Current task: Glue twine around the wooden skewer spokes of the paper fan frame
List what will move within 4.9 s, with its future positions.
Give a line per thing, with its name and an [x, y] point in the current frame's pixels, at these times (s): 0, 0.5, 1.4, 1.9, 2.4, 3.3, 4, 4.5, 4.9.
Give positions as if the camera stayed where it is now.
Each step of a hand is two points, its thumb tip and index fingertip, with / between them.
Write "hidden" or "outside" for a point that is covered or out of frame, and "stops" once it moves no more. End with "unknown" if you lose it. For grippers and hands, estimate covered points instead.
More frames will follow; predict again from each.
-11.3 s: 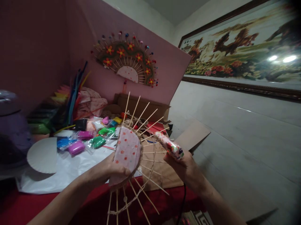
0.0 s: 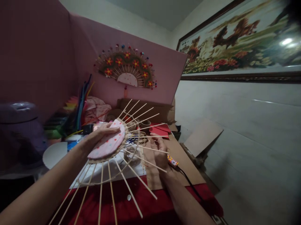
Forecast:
polka-dot fan frame with wooden skewers: [113, 149] [113, 168] [110, 176] [110, 180] [111, 182] [111, 179] [113, 177] stops
jute twine strand: [140, 139] [143, 151] stops
left hand: [122, 131]/[121, 129] [123, 149]/[124, 145] [120, 157]/[123, 151] [121, 162]/[125, 155] [122, 163]/[126, 156] [123, 161]/[124, 155] [125, 160]/[126, 154] stops
right hand: [151, 140]/[151, 134] [144, 150]/[143, 145] [157, 139]/[161, 138] [162, 135]/[165, 134] [148, 142]/[150, 142] [172, 135]/[170, 134] [144, 148]/[146, 151] [142, 149]/[146, 153] [144, 147]/[146, 150]

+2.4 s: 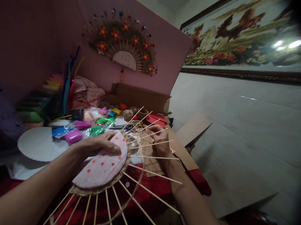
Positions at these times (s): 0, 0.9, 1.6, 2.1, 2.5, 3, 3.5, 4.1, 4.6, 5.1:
left hand: [120, 150]/[125, 144] [121, 148]/[122, 142] [122, 148]/[123, 142] [123, 149]/[125, 142] [123, 147]/[126, 141] [124, 146]/[125, 140] [127, 141]/[126, 142] stops
right hand: [147, 130]/[150, 130] [172, 123]/[170, 123] [143, 136]/[145, 139] [141, 137]/[145, 141] [143, 135]/[145, 138] [143, 132]/[145, 136] [138, 133]/[141, 136] [136, 133]/[139, 135] [138, 133]/[139, 136] [139, 132]/[139, 135]

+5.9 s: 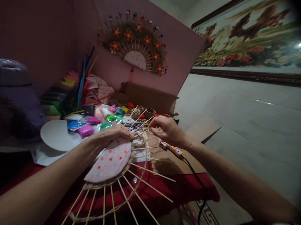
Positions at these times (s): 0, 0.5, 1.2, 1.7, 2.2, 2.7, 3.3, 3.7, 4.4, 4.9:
right hand: [153, 128]/[152, 131] [159, 120]/[161, 121] [145, 133]/[146, 136] [146, 134]/[148, 138] [146, 133]/[147, 137] [148, 125]/[148, 128] [146, 134]/[146, 137] [147, 135]/[148, 140] [147, 126]/[148, 128] [149, 130]/[151, 132]

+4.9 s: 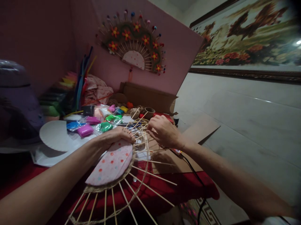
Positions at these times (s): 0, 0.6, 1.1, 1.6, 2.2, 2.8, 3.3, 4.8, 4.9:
right hand: [148, 129]/[150, 131] [147, 133]/[150, 137] [146, 133]/[148, 136] [148, 134]/[148, 139] [149, 134]/[147, 138] [148, 133]/[148, 138] [149, 137]/[150, 141] [149, 133]/[148, 137] [149, 134]/[149, 138]

